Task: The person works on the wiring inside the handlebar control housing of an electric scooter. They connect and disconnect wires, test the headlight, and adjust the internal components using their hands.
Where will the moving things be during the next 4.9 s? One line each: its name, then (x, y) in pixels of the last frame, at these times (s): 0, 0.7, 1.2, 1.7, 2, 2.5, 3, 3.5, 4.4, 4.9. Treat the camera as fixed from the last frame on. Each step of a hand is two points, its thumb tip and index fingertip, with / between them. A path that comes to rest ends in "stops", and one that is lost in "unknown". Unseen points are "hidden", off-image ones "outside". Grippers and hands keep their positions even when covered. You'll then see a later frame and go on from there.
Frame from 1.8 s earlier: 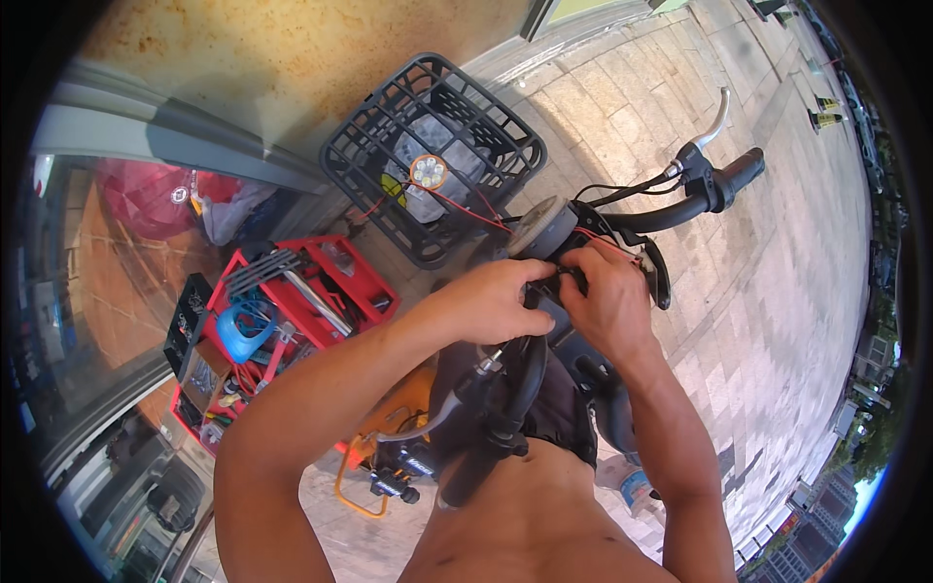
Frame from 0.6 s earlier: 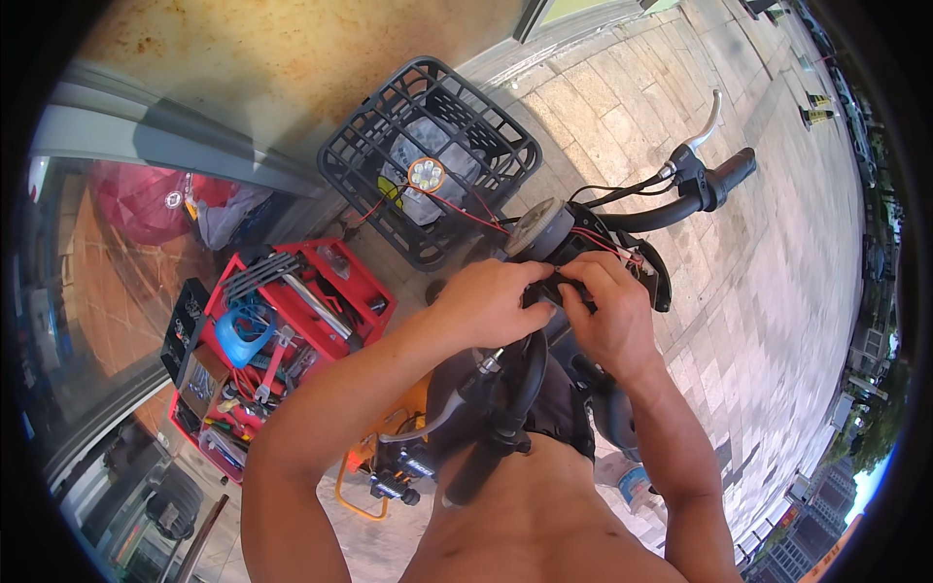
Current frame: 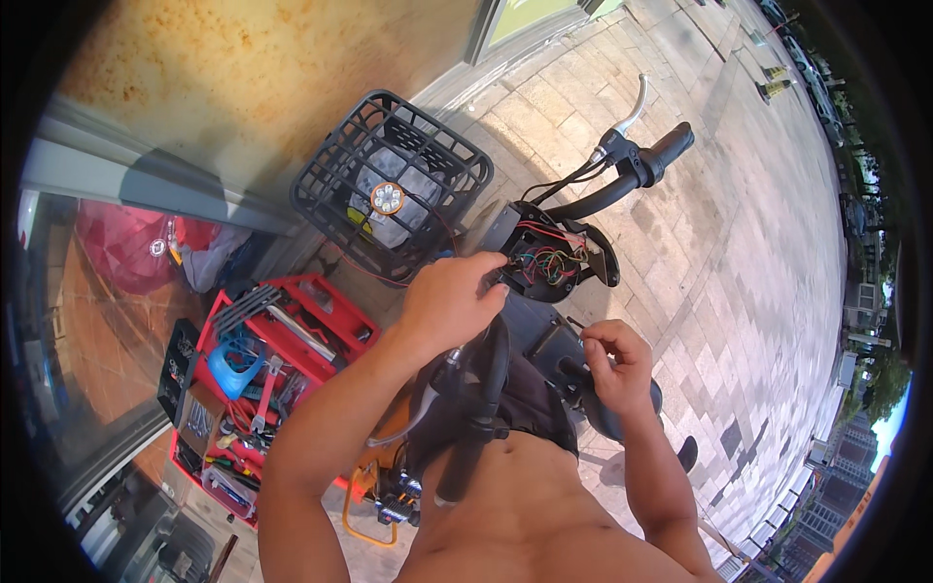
black round dashboard cover with circuit board: (602, 257) (574, 253) (553, 259) (570, 255) (559, 252) (572, 278) (571, 298) (572, 303) (571, 298) (611, 307)
left hand: (501, 291)/(500, 262) (326, 390)/(328, 380) (475, 398)/(457, 367) (583, 281)/(565, 276) (562, 272)/(553, 274) (564, 314)/(556, 310) (556, 332)/(548, 322) (555, 336)/(546, 324) (554, 326)/(538, 308) (598, 386)/(594, 363)
right hand: (585, 343)/(587, 327) (585, 239)/(560, 236) (569, 246)/(546, 242) (566, 243)/(548, 241) (569, 245)/(548, 240) (574, 248)/(555, 245) (586, 248)/(565, 255) (581, 246)/(575, 259) (581, 246)/(573, 254) (620, 263)/(611, 278)

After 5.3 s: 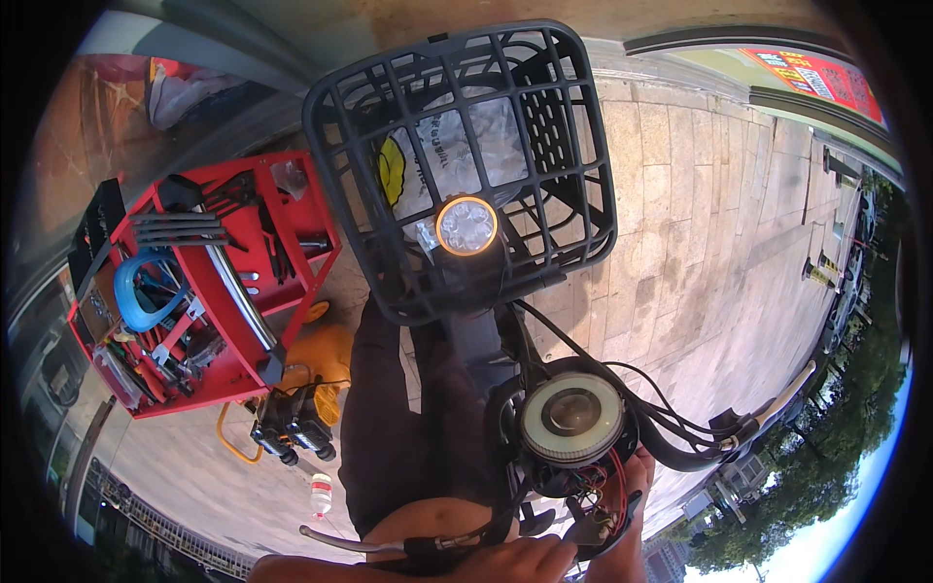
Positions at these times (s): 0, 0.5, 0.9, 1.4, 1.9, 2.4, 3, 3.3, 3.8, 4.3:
black round dashboard cover with circuit board: (609, 533) (607, 528) (594, 524) (597, 527) (587, 517) (583, 528) (573, 502) (567, 492) (564, 500) (551, 505)
left hand: (553, 574)/(564, 556) (558, 562)/(565, 537) (554, 534)/(555, 506) (548, 506)/(554, 488) (537, 499)/(545, 474) (529, 513)/(543, 488) (533, 514)/(550, 494) (526, 510)/(540, 487) (512, 524)/(527, 503) (521, 466)/(546, 441)
right hand: (638, 452)/(625, 434) (635, 460)/(618, 438) (755, 435)/(735, 386) (768, 394)/(759, 367) (766, 385)/(754, 360) (711, 405)/(694, 397) (612, 456)/(572, 430) (565, 459)/(562, 434) (542, 460)/(554, 446) (610, 419)/(587, 411)

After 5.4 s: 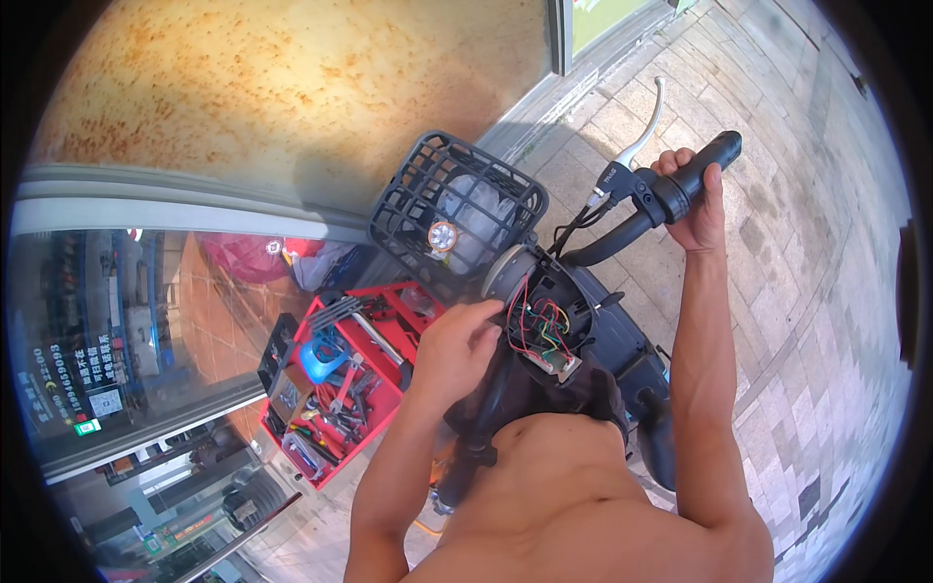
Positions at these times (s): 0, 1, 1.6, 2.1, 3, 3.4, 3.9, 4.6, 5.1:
left hand: (491, 331)/(498, 304) (388, 415)/(379, 402) (459, 428)/(459, 424) (480, 432)/(482, 428) (332, 426)/(334, 421) (498, 407)/(490, 387) (500, 406)/(494, 386) (500, 404)/(497, 386) (528, 353)/(540, 335)
right hand: (721, 169)/(679, 162) (649, 286)/(644, 313) (663, 288)/(651, 322) (673, 297)/(660, 305) (604, 282)/(599, 298) (594, 320)/(599, 308) (555, 345)/(556, 337) (563, 359)/(562, 352) (554, 365)/(552, 358)

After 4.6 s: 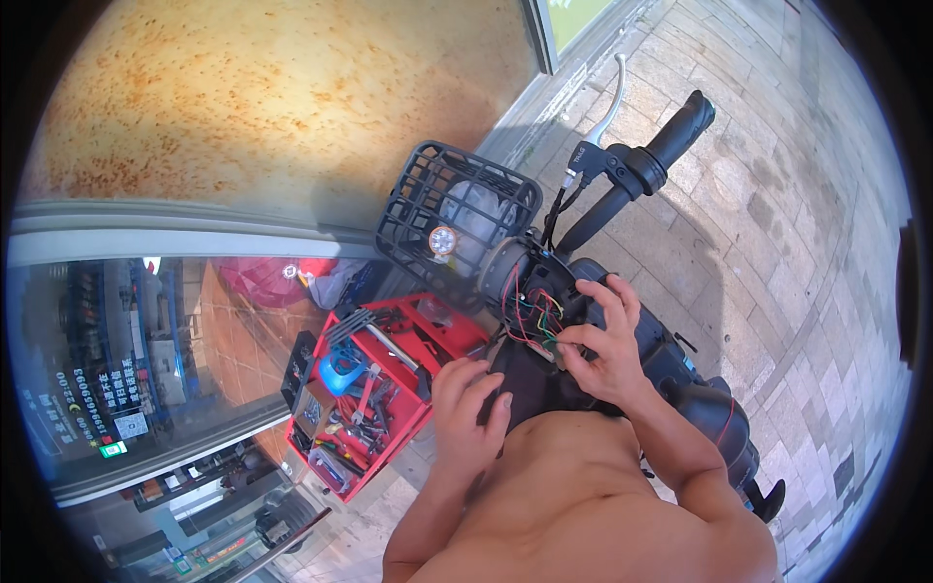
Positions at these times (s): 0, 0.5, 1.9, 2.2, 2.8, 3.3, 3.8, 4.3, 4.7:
left hand: (505, 397)/(499, 378) (528, 343)/(536, 323) (484, 306)/(490, 291) (497, 306)/(508, 292) (489, 311)/(495, 297) (492, 314)/(495, 303) (493, 319)/(494, 305) (499, 320)/(499, 301) (501, 320)/(501, 301)
right hand: (566, 348)/(563, 339) (557, 354)/(553, 346) (580, 330)/(581, 319) (580, 327)/(582, 316) (587, 319)/(588, 307) (589, 320)/(588, 307) (585, 321)/(579, 306) (572, 310)/(567, 298) (572, 329)/(569, 317)

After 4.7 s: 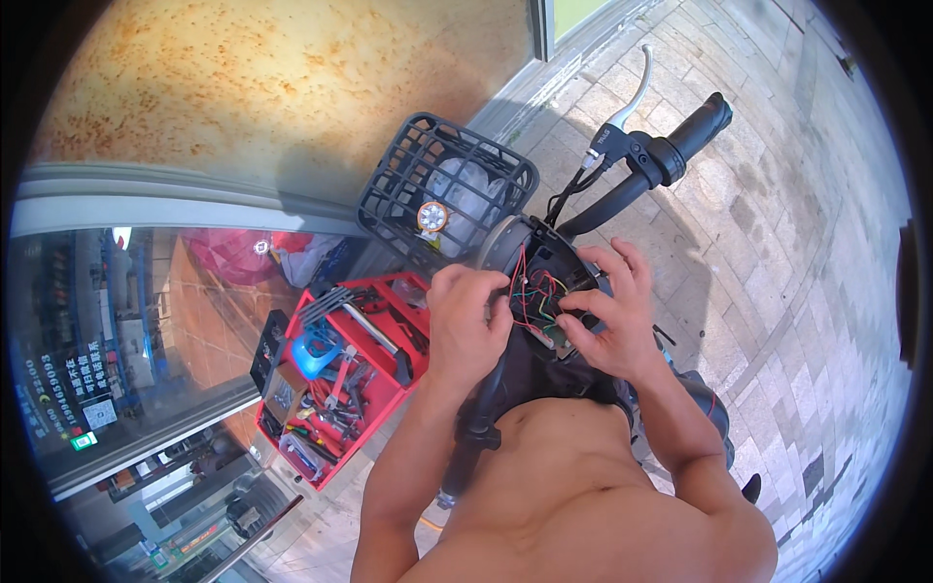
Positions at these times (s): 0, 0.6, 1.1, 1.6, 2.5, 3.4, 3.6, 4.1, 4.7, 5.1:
left hand: (500, 302)/(502, 282) (501, 300)/(503, 284) (499, 300)/(504, 281) (499, 301)/(503, 286) (495, 300)/(498, 285) (502, 301)/(504, 283) (503, 300)/(506, 283) (503, 300)/(506, 285) (496, 300)/(499, 282) (552, 383)/(552, 359)
right hand: (573, 315)/(573, 303) (582, 316)/(583, 310) (575, 337)/(570, 331) (566, 335)/(571, 328) (576, 333)/(570, 326) (578, 309)/(581, 301) (577, 310)/(581, 303) (581, 319)/(584, 314) (580, 323)/(582, 320) (579, 315)/(579, 317)

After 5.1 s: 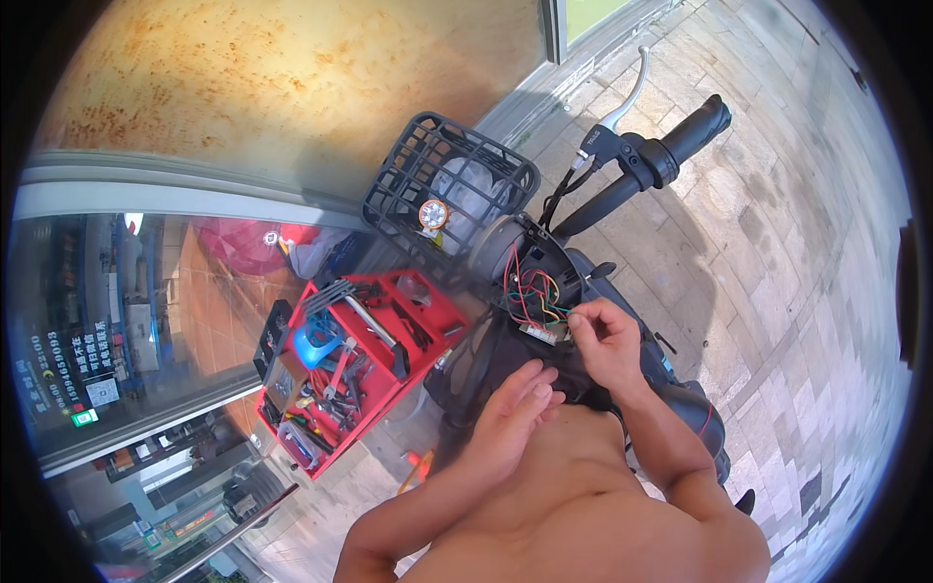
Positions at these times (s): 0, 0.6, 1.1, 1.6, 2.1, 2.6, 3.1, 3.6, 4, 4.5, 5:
black round dashboard cover with circuit board: (541, 334) (538, 341) (536, 346) stops
left hand: (539, 382)/(542, 359) (513, 343)/(546, 331) (508, 346)/(543, 335) (532, 359)/(551, 347) (547, 370)/(548, 342) (554, 374)/(544, 342) (548, 371)/(544, 341) (545, 371)/(547, 341) (553, 374)/(537, 335) (554, 374)/(537, 334) (533, 369)/(545, 347)
right hand: (571, 316)/(571, 318) (562, 329)/(558, 329) (558, 337)/(553, 339) (567, 335)/(563, 335) (564, 334)/(563, 333) (563, 339)/(560, 341) (556, 346)/(548, 349) (562, 333)/(557, 337) (550, 330)/(550, 318) (554, 329)/(549, 324) (557, 336)/(551, 328)

